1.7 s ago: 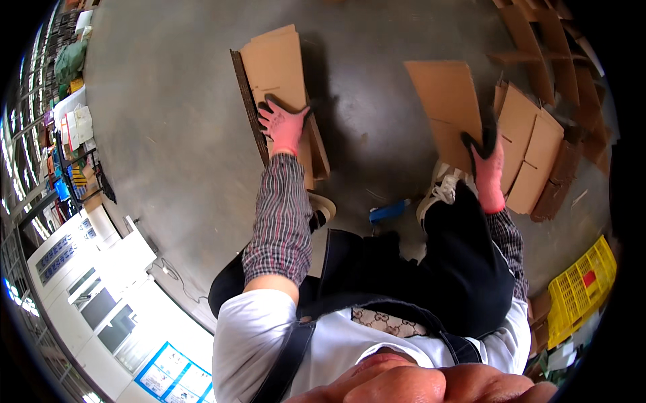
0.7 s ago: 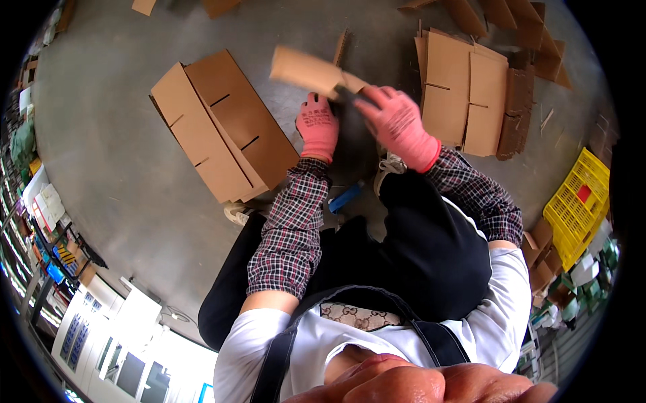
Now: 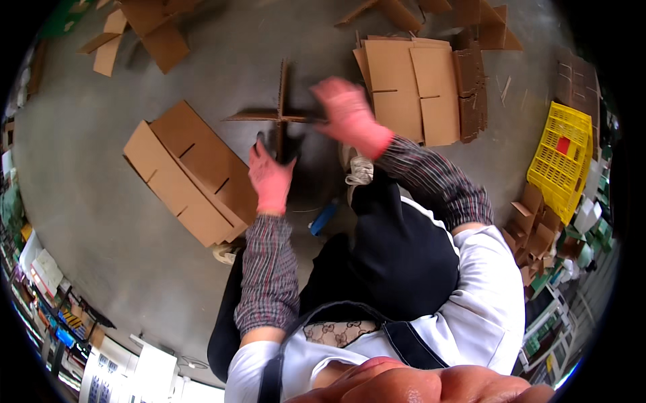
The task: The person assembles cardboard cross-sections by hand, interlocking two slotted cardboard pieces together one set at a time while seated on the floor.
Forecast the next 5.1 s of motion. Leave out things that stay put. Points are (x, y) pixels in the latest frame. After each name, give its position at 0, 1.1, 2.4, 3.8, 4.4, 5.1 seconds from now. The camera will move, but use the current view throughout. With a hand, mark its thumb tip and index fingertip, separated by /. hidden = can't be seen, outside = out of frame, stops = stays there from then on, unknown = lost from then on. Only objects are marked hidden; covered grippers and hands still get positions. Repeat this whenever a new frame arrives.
long two-slot cardboard strip: (282, 119) (275, 100) (281, 104) hidden hidden hidden
short one-slot cardboard piece: (280, 118) (275, 80) (283, 76) hidden hidden hidden
short one-slot cardboard piece: (394, 89) (348, 68) (270, 138) hidden hidden hidden
long two-slot cardboard strip: hidden hidden (185, 175) (177, 174) (287, 109) (307, 108)
short one-slot cardboard piece: hidden hidden (379, 87) (377, 59) (300, 92) (296, 107)
long two-slot cardboard strip: (207, 161) (207, 161) (207, 161) (207, 161) (226, 134) (248, 43)
left hand: (293, 156)/(263, 138) (282, 145)/(267, 135) (290, 151)/(274, 143) (228, 171)/(189, 179) (286, 141)/(273, 125) (309, 151)/(287, 127)
right hand: (329, 116)/(327, 82) (392, 98)/(387, 73) (304, 141)/(279, 133) (396, 87)/(403, 71) (339, 120)/(326, 98) (322, 127)/(307, 97)

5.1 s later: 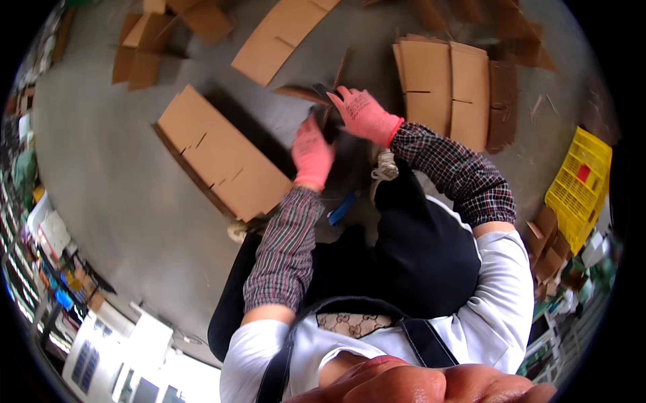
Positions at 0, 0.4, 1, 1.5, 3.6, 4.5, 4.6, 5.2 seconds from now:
long two-slot cardboard strip: (331, 99) (318, 80) (320, 74) (319, 71) hidden (344, 24) stops
short one-slot cardboard piece: (321, 98) (322, 58) (323, 46) (320, 47) hidden outside stops
short one-slot cardboard piece: (428, 89) (425, 91) (431, 111) (314, 126) hidden (341, 25) stops
long two-slot cardboard strip: (283, 32) (283, 32) (283, 32) (283, 32) (311, 77) (317, 122) (309, 127) (307, 94)
short one-slot cardboard piece: hidden hidden hidden hidden (464, 98) (455, 94) (455, 94) (312, 126)
left hand: (331, 142)/(310, 116) (314, 132)/(298, 116) (321, 133)/(306, 115) (331, 134)/(317, 123) (302, 127)/(307, 122) (311, 133)/(288, 121) (310, 134)/(288, 124) (324, 139)/(315, 129)
right hand: (345, 120)/(331, 88) (426, 113)/(445, 93) (441, 117)/(446, 106) (323, 145)/(303, 130) unknown

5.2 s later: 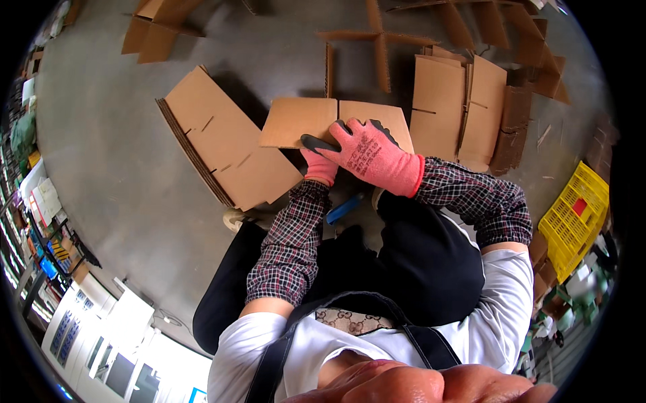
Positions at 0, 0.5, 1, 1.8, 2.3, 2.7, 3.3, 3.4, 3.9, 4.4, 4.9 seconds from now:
long two-slot cardboard strip: (329, 89) (332, 95) (334, 108) (330, 117) (334, 89) (329, 92) hidden hidden hidden hidden hidden
short one-slot cardboard piece: (336, 124) (319, 101) (325, 99) (329, 85) (338, 67) (335, 70) hidden hidden hidden hidden hidden
short one-slot cardboard piece: (437, 106) (437, 106) (437, 106) (398, 81) (320, 125) (317, 123) hidden hidden hidden hidden hidden
long two-slot cardboard strip: (232, 136) (232, 136) (232, 136) (232, 136) (232, 136) (232, 136) (232, 136) (237, 136) (223, 132) (312, 107) (326, 104)
long two-slot cardboard strip: hidden hidden hidden hidden hidden hidden hidden hidden hidden (243, 106) (269, 102)
short one-slot cardboard piece: hidden hidden hidden hidden (482, 109) (482, 109) (480, 106) (477, 108) (478, 103) (467, 103) (314, 134)
left hand: (336, 135)/(328, 124) (338, 132)/(329, 116) (338, 130)/(322, 108) (336, 168)/(319, 151) (334, 153)/(325, 137) (328, 158)/(312, 137) (213, 56)/(187, 48) (234, 121)/(208, 116) (250, 120)/(203, 135) (317, 125)/(301, 112) (326, 133)/(320, 123)
right hand: (345, 154)/(314, 143) (342, 116)/(316, 100) (350, 120)/(325, 99) (434, 125)/(436, 97) (332, 142)/(310, 127) (335, 148)/(311, 118) (435, 127)/(466, 111) (426, 133)/(453, 111) (427, 119)/(458, 93) (440, 115)/(466, 93) (343, 156)/(316, 146)

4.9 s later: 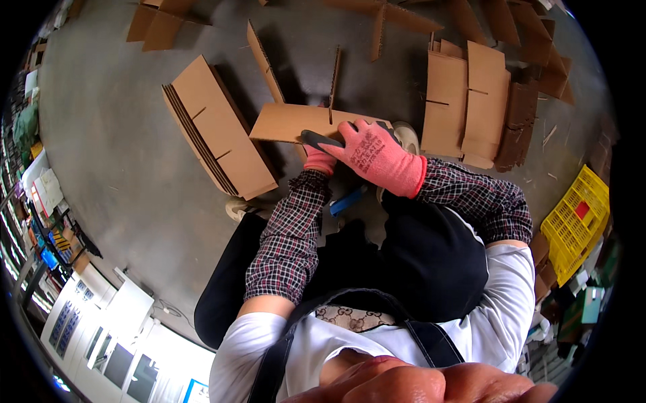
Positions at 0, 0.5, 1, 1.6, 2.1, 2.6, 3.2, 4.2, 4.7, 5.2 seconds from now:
long two-slot cardboard strip: (333, 96) (331, 97) (345, 112) (342, 92) (353, 79) (355, 89) hidden hidden hidden hidden
long two-slot cardboard strip: (273, 86) (273, 86) (273, 86) (273, 86) (273, 86) (273, 86) (283, 85) (354, 121) (333, 109) (357, 107)
short one-slot cardboard piece: (321, 125) (319, 101) (346, 109) (352, 63) (361, 55) (369, 59) hidden hidden hidden hidden
short one-slot cardboard piece: (486, 101) (486, 101) (485, 102) (453, 78) (337, 147) (338, 113) hidden hidden hidden hidden
short one-slot cardboard piece: hidden hidden hidden hidden (448, 105) (448, 105) (448, 105) (431, 97) (326, 123) (343, 99)
left hand: (332, 125)/(327, 115) (328, 124)/(316, 112) (335, 156)/(316, 141) (335, 146)/(321, 129) (348, 145)/(343, 133) (330, 135)/(315, 114) (303, 105)/(274, 92) (333, 139)/(320, 120) (339, 133)/(330, 118) (354, 129)/(348, 112)
right hand: (350, 147)/(323, 136) (353, 124)/(329, 106) (432, 101)/(463, 80) (473, 120)/(479, 100) (363, 173)/(340, 167) (362, 127)/(344, 106) unknown

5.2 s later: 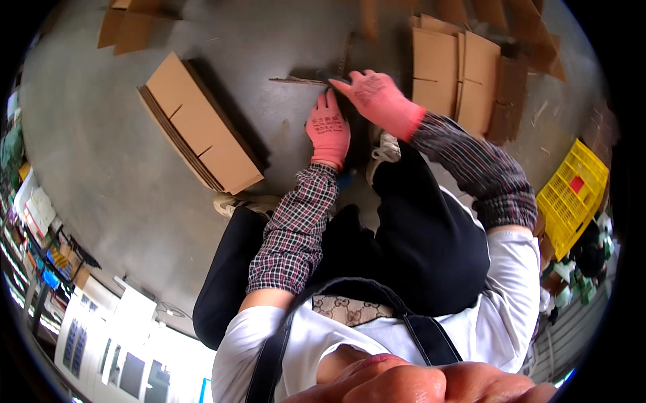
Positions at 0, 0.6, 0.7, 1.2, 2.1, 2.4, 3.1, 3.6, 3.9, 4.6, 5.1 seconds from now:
long two-slot cardboard strip: (340, 89) (315, 95) (329, 98) (277, 65) (274, 67) (275, 68) hidden hidden hidden hidden hidden
short one-slot cardboard piece: (325, 82) (302, 77) (315, 74) (273, 38) (283, 34) (281, 35) hidden hidden hidden hidden hidden
short one-slot cardboard piece: hidden (463, 83) (453, 89) (376, 59) (287, 96) (278, 98) hidden hidden hidden hidden hidden
long two-slot cardboard strip: (204, 121) (204, 121) (204, 121) (204, 121) (204, 121) (204, 121) (204, 121) (204, 121) (197, 125) (176, 220) outside
short one-slot cardboard piece: hidden hidden hidden hidden hidden hidden (422, 66) (417, 107) (426, 107) (565, 130) (365, 321)
left hand: (339, 112)/(331, 94) (316, 112)/(282, 94) (321, 134)/(280, 117) (292, 112)/(275, 102) (308, 111)/(288, 101) (307, 119)/(295, 110) unknown
right hand: (356, 98)/(334, 82) (424, 116)/(440, 97) (431, 110)/(454, 91) (410, 111)/(409, 84) (297, 101)/(273, 89) (284, 115)/(267, 101) (420, 79)/(437, 62) (418, 114)/(441, 89) (433, 114)/(447, 95) (571, 163)/(580, 138) (408, 337)/(404, 313)

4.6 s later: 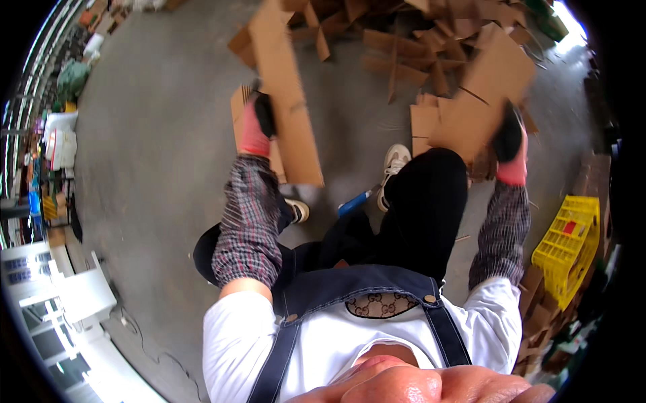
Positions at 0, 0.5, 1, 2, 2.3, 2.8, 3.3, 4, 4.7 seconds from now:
long two-slot cardboard strip: (287, 96) (316, 206) (340, 61) (363, 118) (364, 118) (355, 127) (361, 119) (351, 117) (360, 106)
short one-slot cardboard piece: (482, 96) (375, 157) (382, 152) (378, 96) (366, 113) (365, 128) (374, 116) (374, 100) (372, 90)
short one-slot cardboard piece: hidden hidden hidden hidden hidden (455, 138) (446, 139) (342, 107) (352, 118)
left hand: (259, 93)/(271, 87) (286, 168)/(344, 153) (328, 103)/(339, 95) (353, 134)/(357, 120) (353, 135)/(360, 125) (333, 150)/(330, 135) (332, 154)/(328, 140) (338, 143)/(341, 128) (305, 120)/(303, 112)
right hand: (497, 112)/(495, 97) (404, 153)/(398, 139) (398, 182)/(412, 132) (388, 117)/(391, 99) (378, 134)/(372, 119) (429, 155)/(445, 149) (456, 143)/(470, 138) (360, 124)/(355, 105) (375, 129)/(366, 110)

